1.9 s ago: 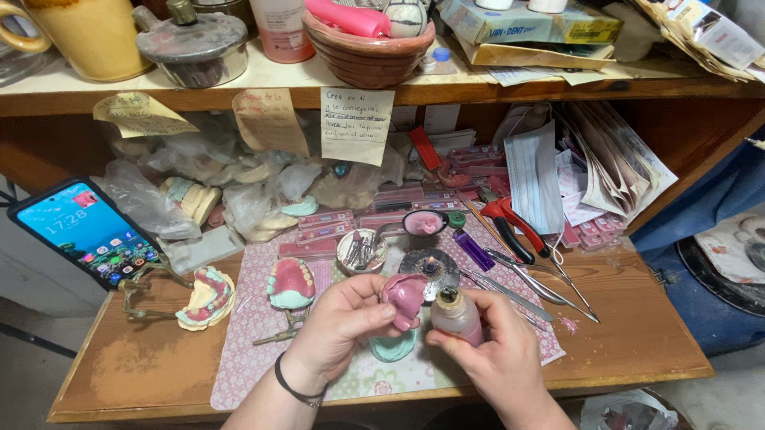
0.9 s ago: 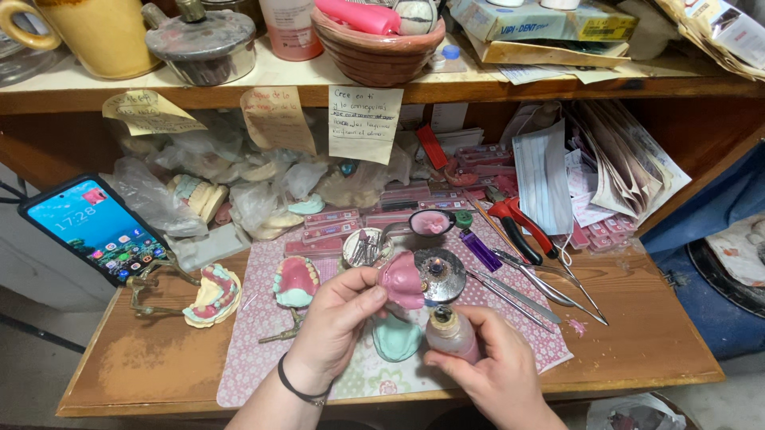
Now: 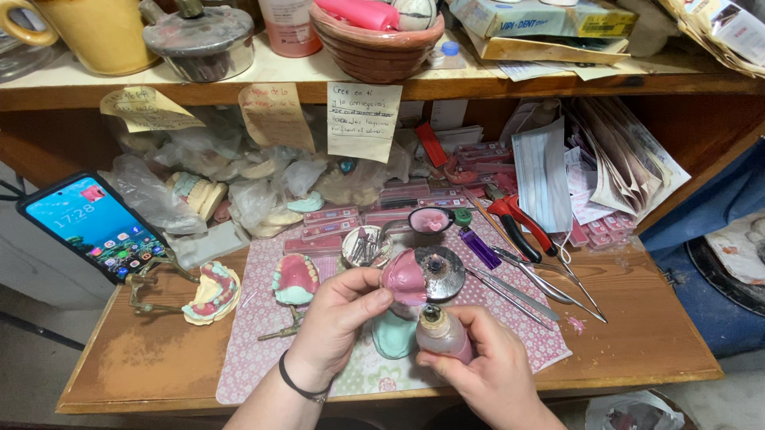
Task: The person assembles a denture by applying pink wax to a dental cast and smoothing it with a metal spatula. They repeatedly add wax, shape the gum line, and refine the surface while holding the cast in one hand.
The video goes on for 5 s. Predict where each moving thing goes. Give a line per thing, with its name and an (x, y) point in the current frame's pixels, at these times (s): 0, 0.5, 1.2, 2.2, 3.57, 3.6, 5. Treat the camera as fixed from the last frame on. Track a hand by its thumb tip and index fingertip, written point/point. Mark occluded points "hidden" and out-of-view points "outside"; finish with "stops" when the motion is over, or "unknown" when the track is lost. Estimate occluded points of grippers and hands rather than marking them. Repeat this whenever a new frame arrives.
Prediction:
pink wax upper denture with teeth: (404, 278) (403, 277) (410, 287) (404, 283) (399, 324) (401, 327) (399, 331)
plastic alcohol torch bottle with pink liquid: (443, 337) (452, 334) (455, 320) (451, 329) (636, 276) stops
left hand: (391, 296)/(396, 283) (390, 294)/(397, 280) (398, 305)/(399, 294) (393, 298)/(400, 284) (394, 345)/(395, 326) (397, 349)/(397, 331) (401, 355)/(379, 286)
right hand: (420, 359)/(441, 320) (430, 354)/(451, 319) (432, 338)/(454, 306) (429, 347)/(449, 312) (645, 303)/(699, 291) (638, 310)/(683, 298) (402, 356)/(424, 320)

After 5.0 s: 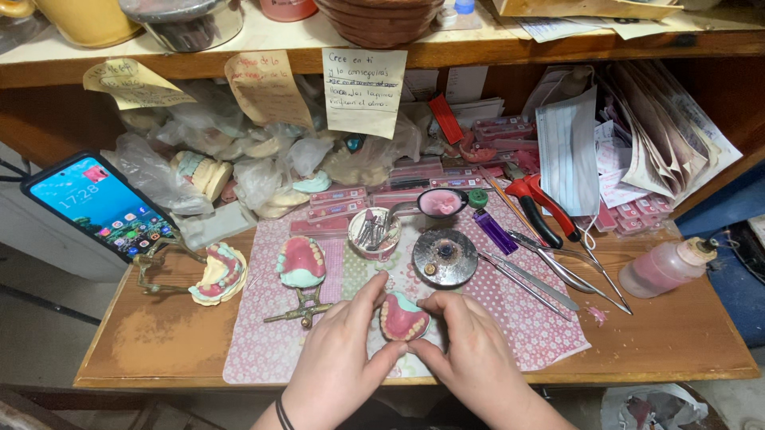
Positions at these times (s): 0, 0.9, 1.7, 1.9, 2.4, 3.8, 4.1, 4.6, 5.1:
left hand: (404, 345)/(382, 274) (403, 331)/(402, 303) (398, 318)/(399, 297) (404, 322)/(406, 306) (408, 326)/(408, 314) (410, 334)/(412, 318) (412, 329)/(413, 316) (407, 327)/(401, 299) (408, 328)/(395, 304)
right hand: (406, 346)/(429, 309) (418, 353)/(439, 329) (433, 348)/(423, 318) (427, 345)/(409, 337) (429, 345)/(416, 343) (429, 351)/(418, 344) (431, 340)/(419, 344) (423, 357)/(411, 346) (424, 360)/(414, 343)

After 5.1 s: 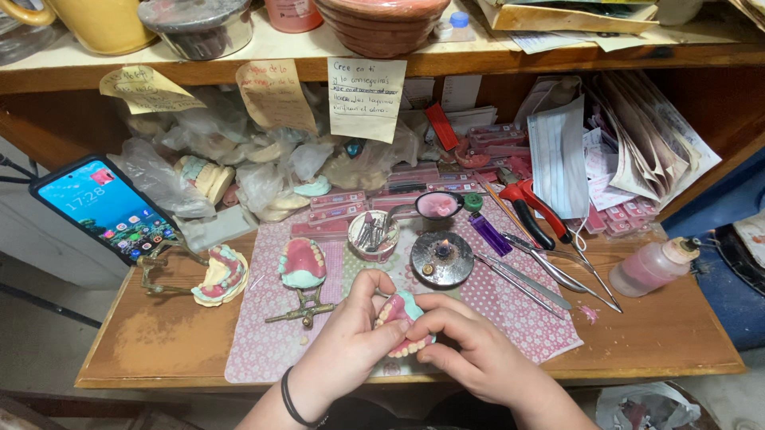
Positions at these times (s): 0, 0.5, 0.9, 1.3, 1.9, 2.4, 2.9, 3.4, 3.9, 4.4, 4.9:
pink wax upper denture with teeth: (400, 327) (402, 323) (404, 329) (403, 328) (400, 322) (405, 323) (406, 326) (408, 338) (412, 352) stops
mint green dental cast: (409, 307) (409, 304) (410, 308) (412, 309) (411, 308) (415, 309) (416, 309) (406, 317) (418, 343) (423, 354) (418, 341)
left hand: (406, 324)/(394, 301) (404, 323)/(394, 297) (408, 327)/(394, 301) (407, 327)/(394, 299) (403, 323)/(388, 294) (407, 323)/(390, 294) (412, 329)/(393, 327) (412, 335)/(393, 333) (422, 351)/(392, 347) stops
right hand: (422, 353)/(412, 338) (413, 354)/(414, 331) (421, 357)/(415, 340) (425, 357)/(418, 337) (427, 340)/(424, 307) (437, 326)/(424, 304) (425, 331)/(415, 292) (423, 340)/(421, 309) (427, 343)/(423, 335) (426, 345)/(419, 335) (422, 344)/(418, 327)

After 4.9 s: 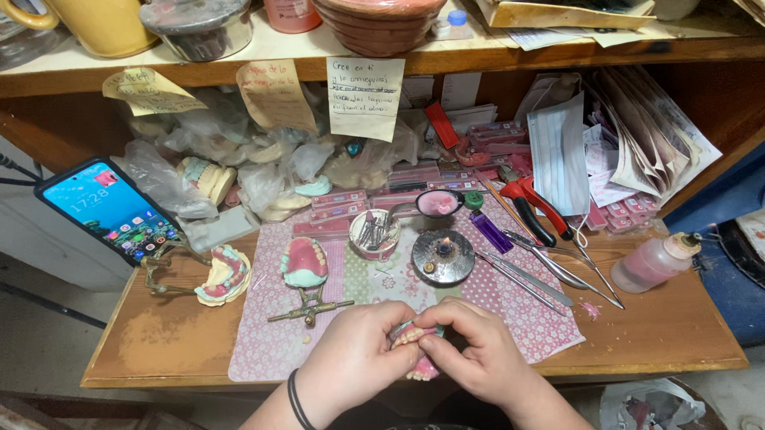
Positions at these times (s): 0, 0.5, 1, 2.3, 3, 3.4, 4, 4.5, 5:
pink wax upper denture with teeth: (416, 351) (415, 351) (415, 344) (395, 305) stops
mint green dental cast: (420, 339) (422, 343) (425, 332) (408, 294) stops
left hand: (418, 349)/(398, 346) (419, 346)/(399, 342) (419, 343)/(400, 341) (397, 307)/(392, 294) stops
right hand: (423, 342)/(419, 325) (428, 336)/(420, 328) (440, 320)/(430, 300) (435, 192)/(438, 191) (438, 196)/(430, 171) (442, 203)/(462, 195) (441, 198)/(446, 179) (453, 185)/(443, 164) (451, 186)/(488, 180)

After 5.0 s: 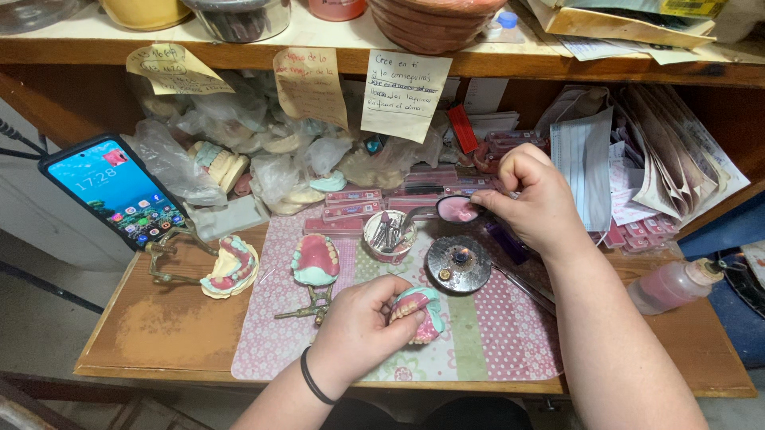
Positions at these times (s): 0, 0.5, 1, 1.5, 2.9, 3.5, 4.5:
mint green dental cast: (429, 305) (429, 306) (429, 304) (427, 304) (417, 293) (418, 292) (428, 301)
left hand: (416, 318)/(410, 305) (416, 319)/(410, 305) (416, 318)/(411, 304) (416, 318)/(409, 305) (410, 305)/(406, 287) (411, 304)/(405, 274) (409, 325)/(413, 297)
right hand: (476, 194)/(518, 192) (464, 206)/(476, 202) (480, 195)/(459, 188) (462, 205)/(479, 201) (481, 187)/(486, 187) (453, 317)/(446, 273) (429, 318)/(430, 309)

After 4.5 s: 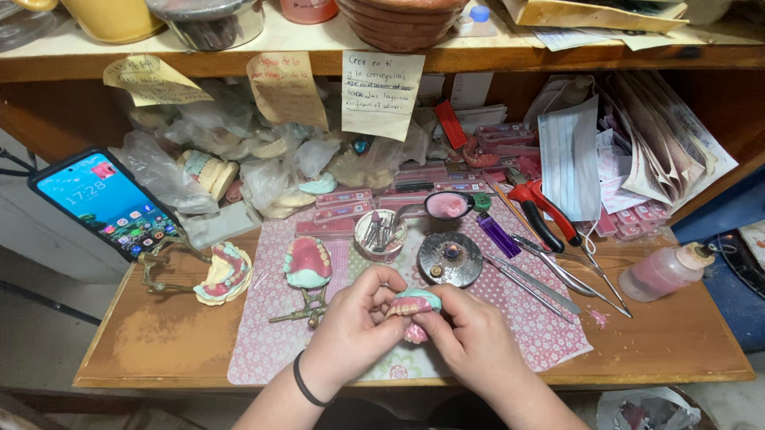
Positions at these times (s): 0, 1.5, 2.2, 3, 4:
pink wax upper denture with teeth: (411, 314) (418, 335) (423, 334) (420, 337) (429, 340)
mint green dental cast: (418, 297) (425, 316) (431, 316) (428, 319) (431, 326)
left hand: (400, 323)/(403, 294) (429, 333)/(414, 294) (430, 332)/(418, 294) (424, 327)/(420, 300) (420, 330)/(431, 312)
right hand: (420, 314)/(421, 305) (455, 329)/(429, 304) (447, 328)/(432, 308) (444, 332)/(434, 313) (442, 338)/(438, 322)

